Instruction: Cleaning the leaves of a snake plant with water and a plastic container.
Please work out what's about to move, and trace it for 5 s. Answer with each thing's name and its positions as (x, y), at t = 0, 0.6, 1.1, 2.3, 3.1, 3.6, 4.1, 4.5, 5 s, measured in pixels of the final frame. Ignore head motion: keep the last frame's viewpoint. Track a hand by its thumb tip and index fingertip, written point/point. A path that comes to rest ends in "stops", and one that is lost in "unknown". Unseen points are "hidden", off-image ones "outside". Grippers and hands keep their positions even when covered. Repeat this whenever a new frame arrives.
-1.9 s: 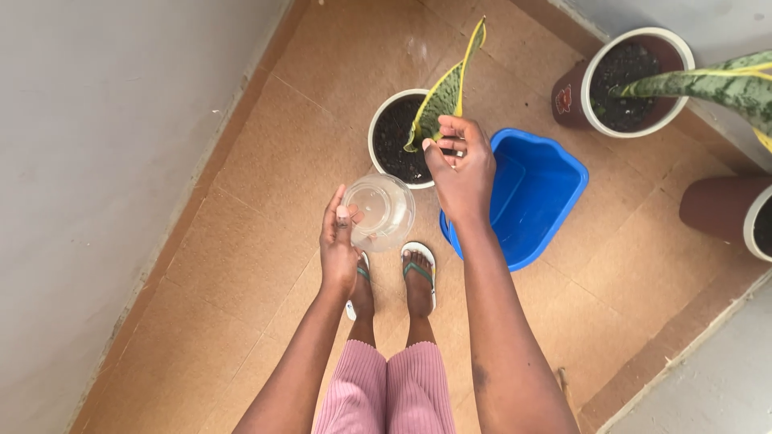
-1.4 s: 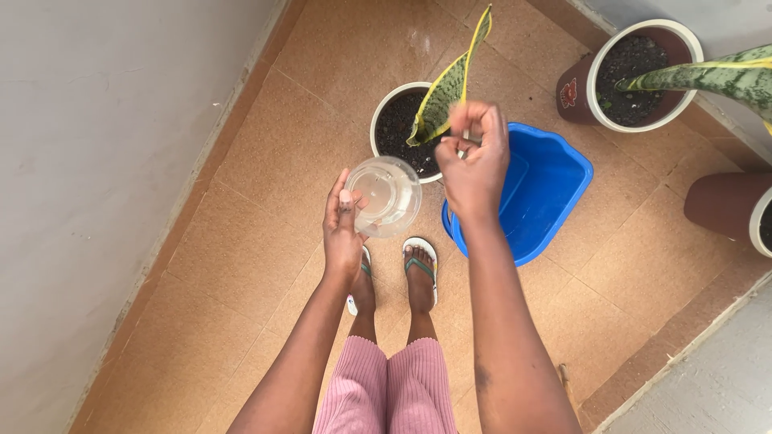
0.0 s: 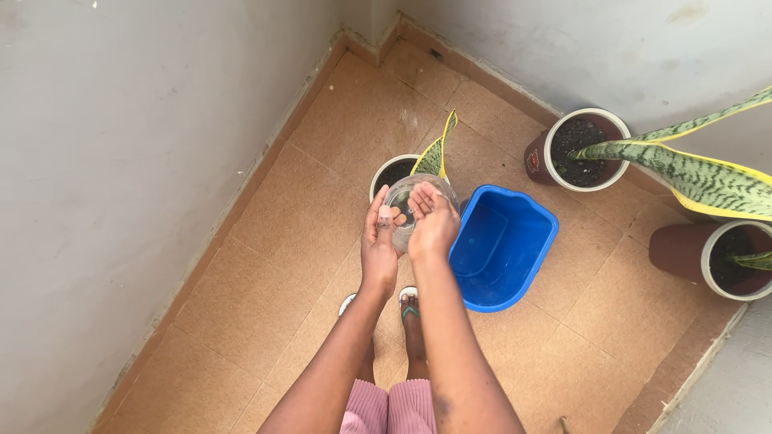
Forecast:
clear plastic container: (417, 212) (411, 206) (392, 180) (390, 192) (414, 199) (419, 201) (417, 204) (417, 206) (400, 207)
left hand: (387, 210)/(386, 189) (377, 203)/(377, 185) (356, 187)/(354, 170) (353, 196)/(354, 181) (383, 199)/(376, 178) (395, 195)/(384, 174) (404, 204)/(390, 179) (412, 209)/(398, 182) (369, 211)/(360, 190)
right hand: (436, 190)/(430, 184) (442, 186)/(431, 182) (481, 162)/(463, 156) (443, 184)/(454, 160) (460, 189)/(449, 185) (456, 192)/(446, 187) (450, 200)/(440, 196) (451, 203)/(440, 198) (442, 200)/(439, 193)

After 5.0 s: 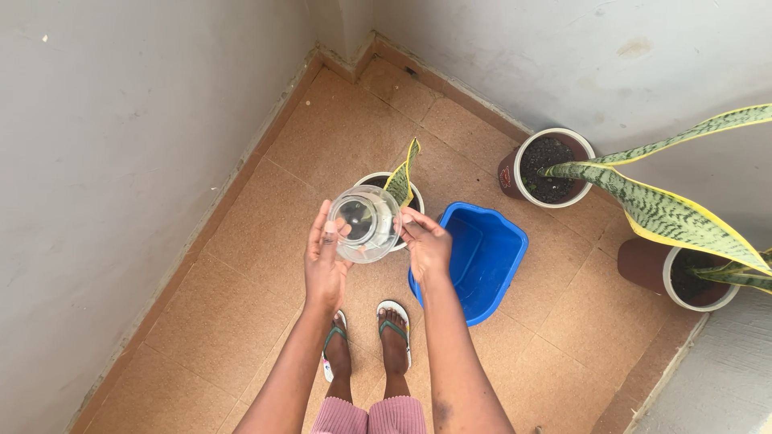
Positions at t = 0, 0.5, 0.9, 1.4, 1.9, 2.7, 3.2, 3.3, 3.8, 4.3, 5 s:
clear plastic container: (364, 223) (349, 213) (359, 220) (359, 219) (354, 218) (357, 214) (361, 209) (362, 208) (375, 213) (384, 217) (385, 219)
left hand: (333, 227)/(326, 205) (317, 219)/(309, 200) (326, 224)/(320, 205) (327, 225)/(320, 205) (323, 225)/(315, 206) (326, 218)/(319, 200) (327, 213)/(322, 194) (327, 212)/(324, 193) (343, 213)/(337, 193) (363, 214)/(357, 192) (365, 217)/(360, 195)
right hand: (410, 215)/(407, 208) (410, 196)/(409, 179) (413, 196)/(412, 175) (413, 223)/(418, 214) (407, 230)/(411, 211) (407, 198)/(438, 174) (399, 208)/(419, 183) (400, 207)/(421, 183) (395, 211)/(398, 200) (382, 231)/(382, 204) (401, 214)/(391, 222)

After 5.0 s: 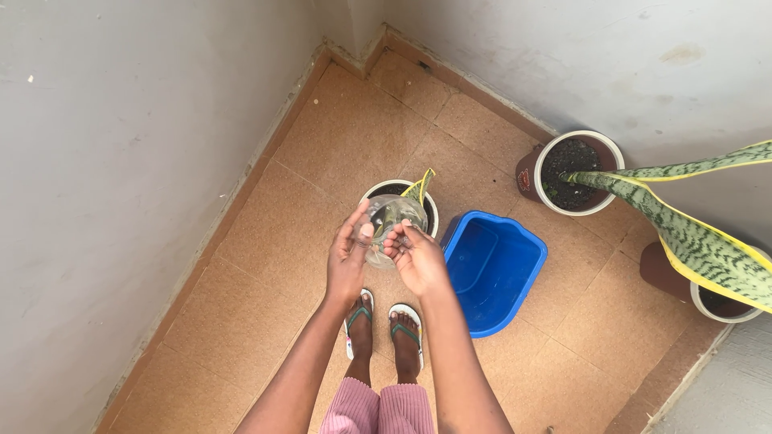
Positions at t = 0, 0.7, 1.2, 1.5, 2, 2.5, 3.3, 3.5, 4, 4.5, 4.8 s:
clear plastic container: (391, 229) (362, 216) (348, 214) (343, 218) (335, 225) (338, 234) (412, 272) (426, 264) (471, 245) (511, 241) (506, 245)
left hand: (370, 227)/(365, 203) (331, 219)/(323, 196) (315, 220)/(307, 198) (307, 225)/(300, 204) (298, 234)/(294, 213) (297, 242)/(297, 219) (376, 269)/(379, 246) (393, 258)/(394, 236) (446, 236)/(440, 215) (488, 231)/(480, 211) (484, 234)/(477, 215)
right hand: (408, 220)/(398, 229) (426, 187)/(422, 182) (449, 208)/(442, 200) (441, 216)/(446, 202) (429, 241)/(446, 210) (470, 245)/(462, 236) (477, 254)/(464, 255) (493, 254)/(478, 255) (530, 260)/(516, 256) (489, 254)/(503, 235) (484, 253)/(488, 249)

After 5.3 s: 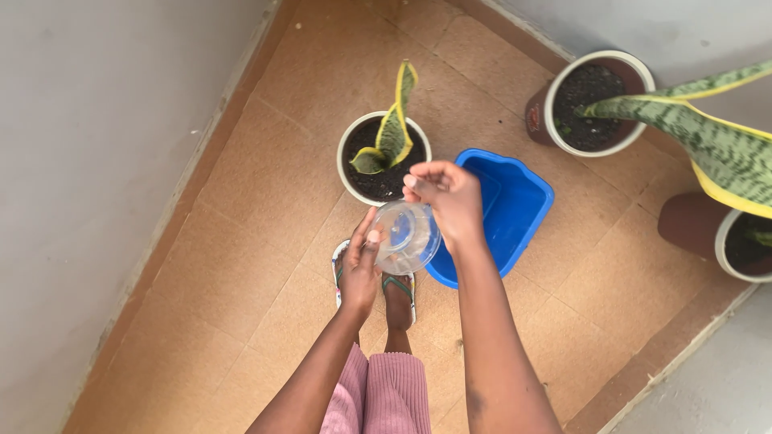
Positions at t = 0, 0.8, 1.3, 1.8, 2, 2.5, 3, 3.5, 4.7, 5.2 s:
clear plastic container: (403, 236) (367, 242) (370, 234) (363, 225) (362, 225) (347, 217) (340, 210) (350, 211) (324, 229) (327, 229)
left hand: (375, 233)/(372, 211) (336, 243)/(335, 222) (337, 231)/(338, 211) (330, 225)/(329, 203) (328, 226)/(327, 203) (317, 218)/(315, 195) (310, 216)/(305, 191) (317, 218)/(313, 193) (297, 232)/(295, 214) (301, 233)/(298, 216)
right hand: (410, 177)/(416, 169) (375, 158)/(363, 138) (400, 152)/(410, 146) (413, 131)/(413, 131) (420, 140)/(412, 141) (363, 196)/(368, 184) (349, 190)/(346, 194) (363, 195)/(353, 204) (341, 126)/(330, 132) (338, 145)/(339, 147)

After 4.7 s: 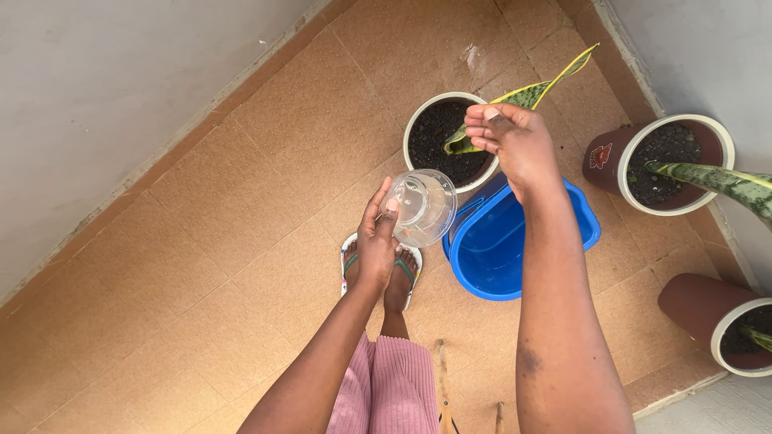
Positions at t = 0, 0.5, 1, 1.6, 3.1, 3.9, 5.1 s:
clear plastic container: (419, 207) (420, 209) (420, 204) (443, 187) (434, 172) (420, 194) (418, 188)
left hand: (394, 201)/(389, 181) (396, 204)/(390, 184) (393, 200)/(387, 177) (410, 185)/(405, 160) (401, 175)/(390, 149) (392, 196)/(382, 173) (387, 192)/(380, 169)
right hand: (492, 112)/(473, 113) (474, 129)/(466, 131) (505, 127)/(510, 100) (446, 174)/(445, 169) (496, 124)/(488, 131) (508, 111)/(493, 119) (495, 127)/(498, 113)

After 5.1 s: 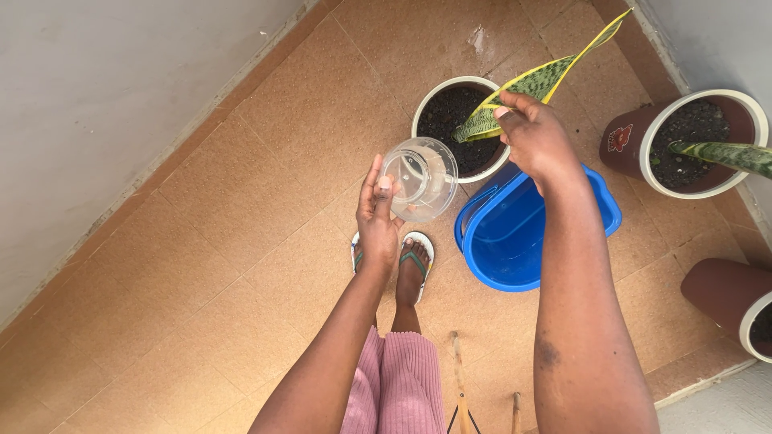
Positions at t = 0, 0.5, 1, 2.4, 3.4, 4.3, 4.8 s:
clear plastic container: (417, 178) (423, 178) (462, 201) (485, 225) (491, 186) (505, 178) (504, 184)
left hand: (385, 184)/(377, 160) (387, 180)/(382, 159) (436, 190)/(433, 165) (468, 226)/(466, 198) (473, 182)/(466, 154) (470, 170)/(466, 149) (464, 177)/(462, 163)
right hand: (496, 110)/(500, 96) (479, 127)/(468, 119) (490, 185)/(483, 181) (502, 226)/(490, 215) (622, 80)/(597, 72) (540, 167)/(545, 149) (531, 203)/(524, 177)

